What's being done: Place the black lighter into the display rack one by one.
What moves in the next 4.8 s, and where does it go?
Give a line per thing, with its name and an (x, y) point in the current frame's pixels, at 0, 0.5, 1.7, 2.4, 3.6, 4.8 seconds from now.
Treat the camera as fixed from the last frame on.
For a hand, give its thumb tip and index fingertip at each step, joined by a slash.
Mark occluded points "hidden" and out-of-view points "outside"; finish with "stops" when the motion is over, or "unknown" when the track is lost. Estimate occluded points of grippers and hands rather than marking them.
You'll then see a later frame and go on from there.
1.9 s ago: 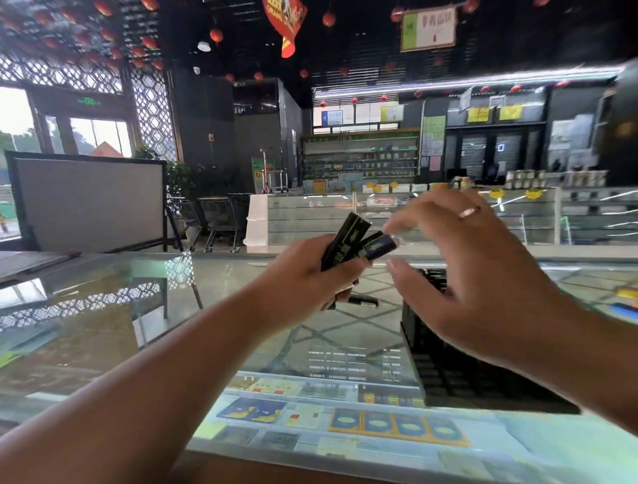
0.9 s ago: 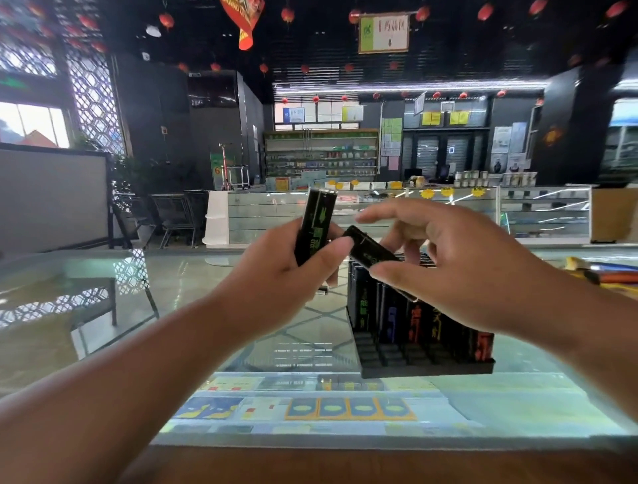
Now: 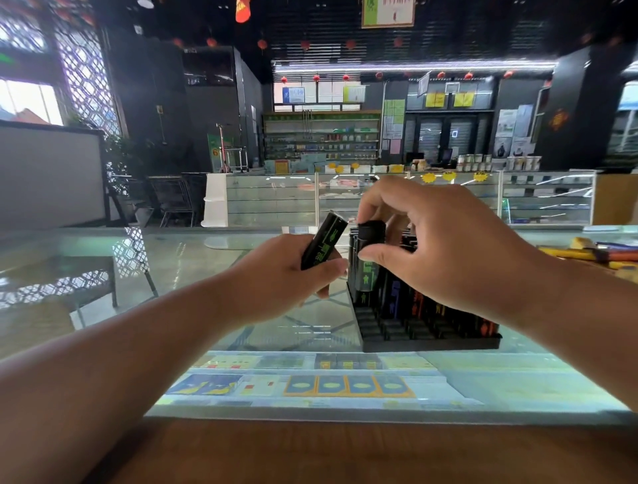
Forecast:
black lighter with green lettering: (367, 261) (368, 282) (370, 286) (370, 286) hidden hidden
black lighter with green lettering: (323, 242) (319, 242) (373, 227) (387, 239) (379, 276) (373, 285)
left hand: (344, 260)/(336, 278) (342, 260)/(336, 282) (353, 229)/(352, 263) (375, 257)/(364, 274) (364, 267)/(347, 289) (325, 232)/(350, 250)
right hand: (357, 254)/(360, 225) (355, 270)/(353, 240) (388, 231)/(397, 220) (378, 249)/(390, 239) (369, 267)/(366, 248) (372, 257)/(355, 247)

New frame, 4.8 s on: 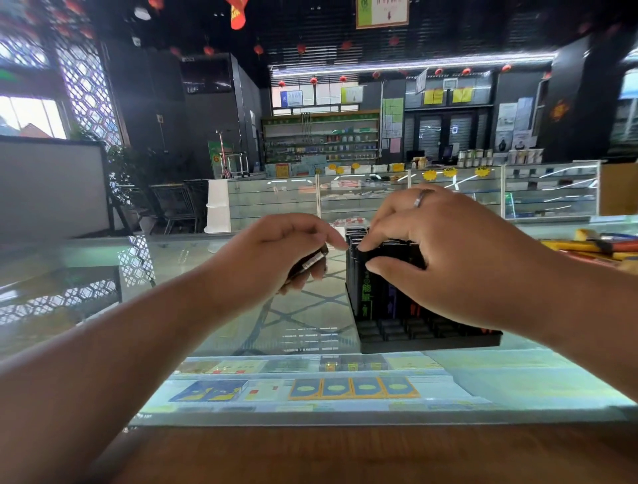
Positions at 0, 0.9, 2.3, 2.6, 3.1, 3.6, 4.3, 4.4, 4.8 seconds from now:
black lighter with purple lettering: (308, 263) (355, 244) (402, 282) (403, 290) (401, 291) stops
left hand: (318, 235)/(344, 252) (334, 224)/(331, 206) (370, 326)/(357, 313) (373, 328)/(356, 316) (373, 327)/(356, 316) (354, 318)/(341, 308) (291, 284)/(277, 248) (297, 279)/(285, 243) (311, 269)/(295, 265)
right hand: (364, 258)/(348, 248) (363, 257)/(372, 258) (382, 275)/(395, 264) (378, 288)/(383, 269) (375, 283)/(370, 255) (378, 270)/(370, 252) (331, 303)/(326, 272) (331, 303)/(325, 274) (335, 300)/(330, 275)

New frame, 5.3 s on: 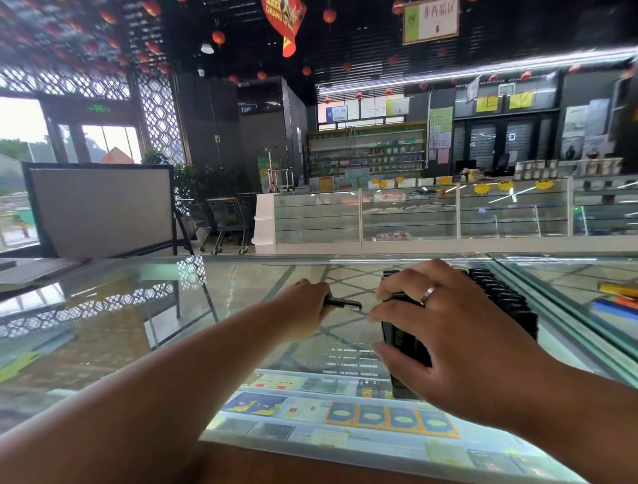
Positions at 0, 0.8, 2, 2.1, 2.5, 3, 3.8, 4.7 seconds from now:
black lighter with green lettering: hidden (418, 265) (436, 280) (438, 278) (439, 300) (425, 298) (408, 337) (406, 342)
black lighter with green lettering: (341, 303) (401, 242) (383, 274) (379, 276) (373, 275) (361, 278) (368, 280) (380, 277)
left hand: (334, 305)/(325, 300) (394, 264)/(402, 254) (415, 291)/(407, 286) (411, 294)/(403, 287) (391, 286)/(396, 280) (391, 284)/(387, 283) (388, 286)/(383, 290) (399, 291)/(386, 278)
right hand: (376, 344)/(373, 322) (413, 276)/(411, 252) (430, 285)/(442, 278) (424, 288)/(448, 276) (409, 323)/(416, 292) (414, 284)/(412, 286) (393, 325)/(390, 300) (409, 281)/(399, 243)

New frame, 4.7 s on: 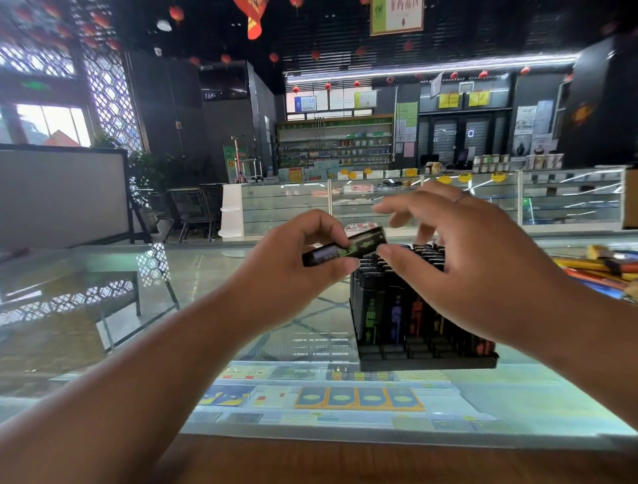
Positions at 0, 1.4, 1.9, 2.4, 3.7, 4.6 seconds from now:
black lighter with purple lettering: (396, 313) (396, 313) hidden hidden (395, 311) (248, 290)
black lighter with green lettering: (345, 247) (396, 261) (381, 303) (377, 320) (376, 318) (222, 291)
black lighter display rack: (422, 311) (422, 311) (422, 311) (422, 311) (417, 306) (274, 282)
left hand: (365, 263)/(351, 249) (366, 254)/(351, 217) (349, 264)/(353, 262) (350, 281)/(357, 281) (393, 366)/(355, 245) (236, 327)/(234, 275)
right hand: (375, 248)/(364, 211) (387, 277)/(352, 194) (371, 298)/(356, 272) (366, 314)/(359, 283) (446, 362)/(444, 304) (286, 321)/(308, 309)

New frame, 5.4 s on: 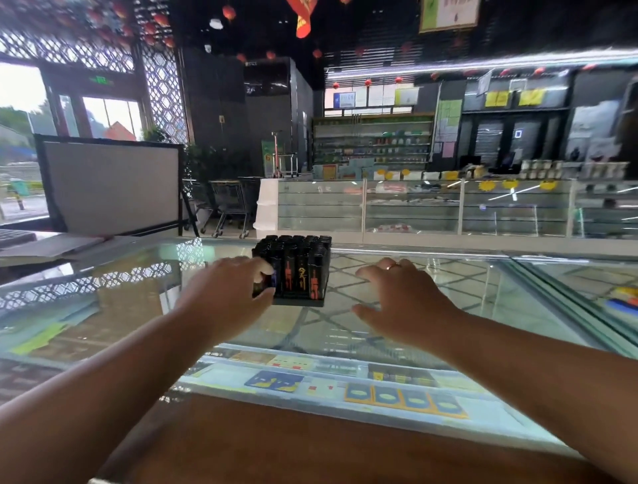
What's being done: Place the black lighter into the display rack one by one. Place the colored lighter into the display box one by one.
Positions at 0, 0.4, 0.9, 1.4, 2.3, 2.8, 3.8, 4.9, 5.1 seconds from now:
bunch of yellow, blue and red lighters: outside outside outside outside (630, 312) (622, 311) (465, 333) (300, 378) (300, 378)
left hand: (273, 285)/(272, 267) (466, 307)/(462, 262) (596, 299)/(577, 276) (621, 336)/(579, 327) (608, 332)/(585, 334) (605, 328)/(587, 336) (422, 327)/(419, 326) (323, 305)/(327, 299) (463, 326)/(459, 308)
right hand: (350, 303)/(356, 269) (516, 324)/(505, 272) outside outside outside outside (504, 309)/(487, 279) (387, 347)/(385, 301) (521, 323)/(514, 305)

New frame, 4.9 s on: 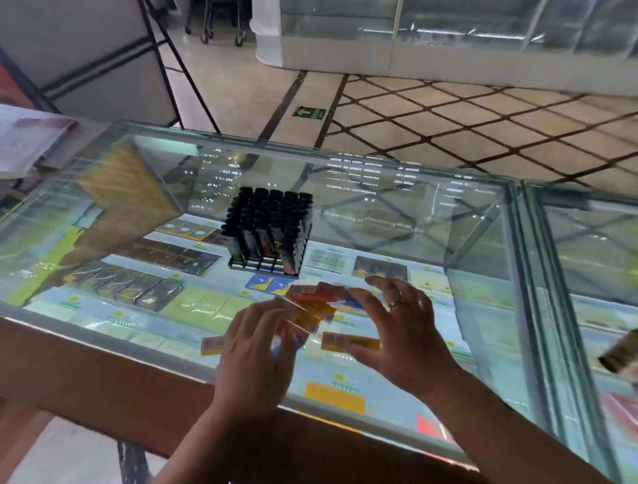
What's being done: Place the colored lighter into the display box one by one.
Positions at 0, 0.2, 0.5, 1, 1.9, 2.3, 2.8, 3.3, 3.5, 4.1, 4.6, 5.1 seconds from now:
bunch of white and orange lighters: hidden hidden hidden outside outside outside outside (632, 358) (587, 350) (364, 348) (258, 313) (254, 338)
bunch of tan, white and red lighters: hidden hidden hidden outside outside outside outside outside outside (428, 339) (297, 309) (306, 324)
left hand: (286, 328)/(293, 314) (407, 355)/(412, 333) (616, 403)/(590, 352) outside outside outside outside (627, 375)/(625, 365) (594, 368)/(583, 353) (368, 359)/(358, 354) (269, 321)/(253, 312) (285, 359)/(250, 308)
right hand: (343, 347)/(355, 293) (466, 346)/(476, 312) outside outside outside outside outside outside outside (448, 369)/(435, 316) (318, 332)/(314, 295) (314, 359)/(338, 295)

